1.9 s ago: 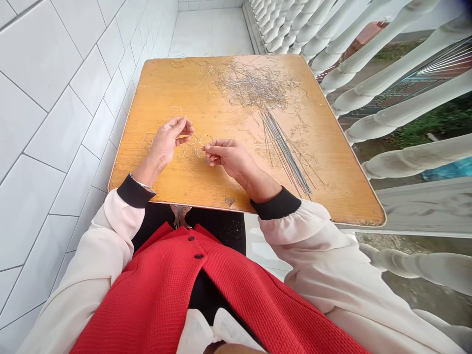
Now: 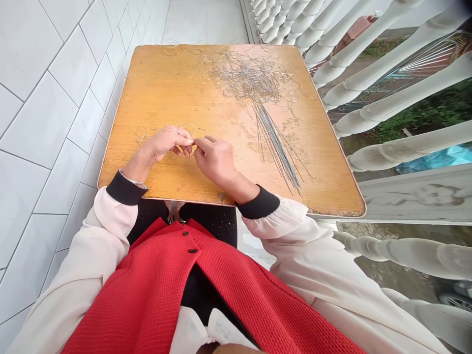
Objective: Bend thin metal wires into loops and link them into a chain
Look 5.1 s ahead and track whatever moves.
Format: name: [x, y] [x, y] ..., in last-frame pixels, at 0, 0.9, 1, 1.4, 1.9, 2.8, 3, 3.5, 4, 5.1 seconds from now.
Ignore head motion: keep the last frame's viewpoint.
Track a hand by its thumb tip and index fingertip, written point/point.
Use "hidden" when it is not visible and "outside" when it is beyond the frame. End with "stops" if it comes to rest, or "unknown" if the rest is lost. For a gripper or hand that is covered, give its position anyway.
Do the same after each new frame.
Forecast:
thin looped metal wire: [193, 141] [191, 131] [192, 131] [193, 134] [193, 137] [192, 137] [193, 137] [192, 137] [194, 139] [195, 141]
left hand: [194, 144]/[189, 151] [189, 134]/[189, 138] [190, 136]/[188, 140] [188, 137]/[189, 139] [193, 127]/[189, 133] [197, 125]/[186, 139] [196, 122]/[184, 136] [198, 133]/[186, 142] [195, 139]/[188, 143] [194, 141]/[189, 147]
right hand: [198, 148]/[191, 154] [195, 139]/[191, 143] [195, 140]/[192, 143] [192, 133]/[194, 138] [195, 130]/[198, 137] [193, 128]/[198, 141] [197, 123]/[200, 138] [189, 131]/[194, 141] [190, 132]/[195, 140] [191, 135]/[197, 141]

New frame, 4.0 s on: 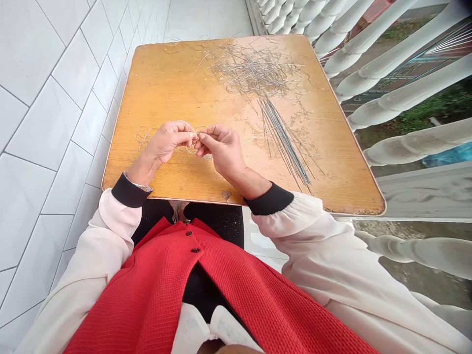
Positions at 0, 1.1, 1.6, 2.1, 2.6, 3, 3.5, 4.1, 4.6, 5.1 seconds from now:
thin looped metal wire: [195, 138] [197, 139] [196, 136] [195, 132] [194, 130] [194, 129] [196, 131] [200, 131] [203, 129] [206, 130]
left hand: [197, 137]/[190, 141] [196, 139]/[191, 146] [194, 140]/[191, 139] [192, 135]/[190, 140] [190, 131]/[188, 139] [197, 122]/[189, 137] [201, 123]/[195, 142] [206, 130]/[193, 146] [205, 126]/[198, 137] [199, 142]/[201, 137]
right hand: [191, 130]/[197, 139] [192, 133]/[199, 139] [191, 131]/[196, 138] [192, 132]/[198, 137] [188, 132]/[195, 140] [189, 135]/[194, 135] [193, 136]/[194, 140] [197, 118]/[199, 133] [202, 114]/[203, 128] [210, 109]/[206, 125]

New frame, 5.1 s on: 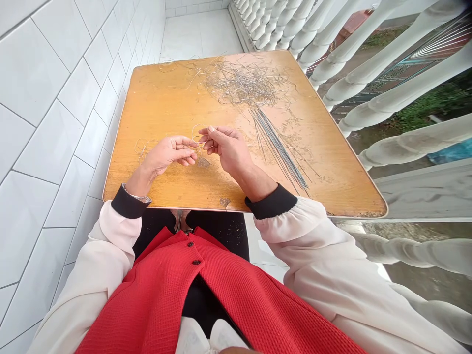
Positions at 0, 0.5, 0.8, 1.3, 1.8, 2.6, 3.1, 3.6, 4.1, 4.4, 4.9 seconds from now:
thin looped metal wire: [201, 141] [200, 143] [197, 143] [193, 146] [192, 149] [192, 147] [192, 146] [195, 147] [191, 142] stops
left hand: [195, 152]/[196, 148] [195, 161]/[199, 152] [196, 143]/[193, 145] [189, 143]/[192, 142] [192, 139]/[190, 143] [190, 136]/[187, 141] [188, 134]/[186, 139] [194, 141]/[191, 147] [190, 143]/[188, 149] [190, 142]/[189, 148] [192, 140]/[190, 147]
right hand: [203, 122]/[200, 136] [200, 126]/[202, 137] [198, 129]/[201, 138] [189, 138]/[195, 146] [192, 134]/[196, 143] [192, 137]/[197, 144] [191, 138]/[197, 145] [194, 134]/[199, 143] [187, 148]/[191, 147] [189, 148]/[192, 148] [189, 144]/[194, 147]

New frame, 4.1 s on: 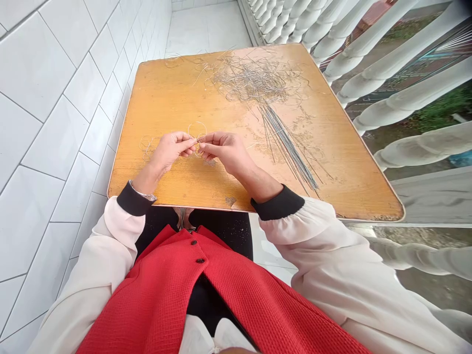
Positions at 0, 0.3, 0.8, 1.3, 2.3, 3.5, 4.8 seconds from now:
thin looped metal wire: [197, 140] [199, 140] [197, 137] [196, 141] [198, 137] [197, 140] [200, 149]
left hand: [196, 140]/[194, 147] [196, 139]/[195, 145] [198, 137]/[195, 145] [194, 133]/[193, 141] [196, 138]/[194, 145] [200, 141]/[197, 144] [196, 154]/[195, 155]

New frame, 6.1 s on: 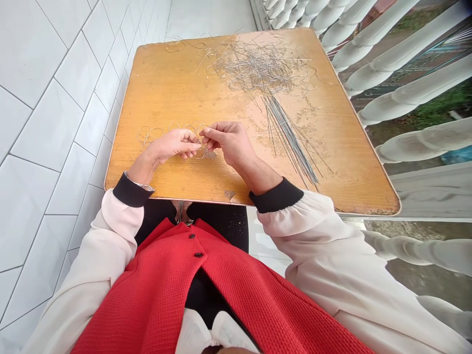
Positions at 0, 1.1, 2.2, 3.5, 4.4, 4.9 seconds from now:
left hand: [199, 147]/[197, 148] [193, 118]/[189, 134] [200, 117]/[192, 133] [191, 139]/[194, 142] [192, 139]/[194, 142] [196, 139]/[195, 143]
right hand: [197, 128]/[203, 138] [184, 145]/[192, 152] [198, 127]/[199, 137] [200, 128]/[205, 134] [195, 130]/[207, 138] [195, 131]/[206, 138]

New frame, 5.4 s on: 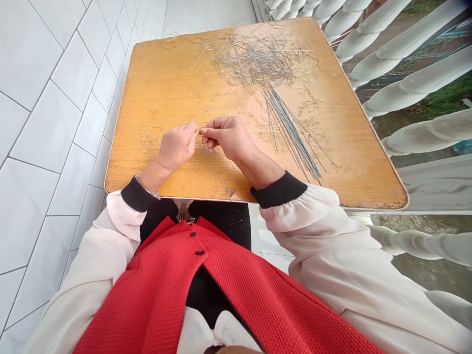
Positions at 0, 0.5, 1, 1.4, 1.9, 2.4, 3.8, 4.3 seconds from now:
left hand: [194, 134]/[193, 140] [195, 133]/[195, 131] [202, 129]/[200, 134] [187, 117]/[187, 123] [193, 118]/[189, 130] [195, 124]/[192, 132] [197, 120]/[194, 130] [199, 127]/[194, 135]
right hand: [192, 127]/[205, 136] [193, 130]/[203, 136] [191, 135]/[200, 137] [187, 141]/[194, 139] [196, 138]/[199, 142] [196, 137]/[195, 133] [198, 122]/[203, 127] [200, 129]/[199, 133]

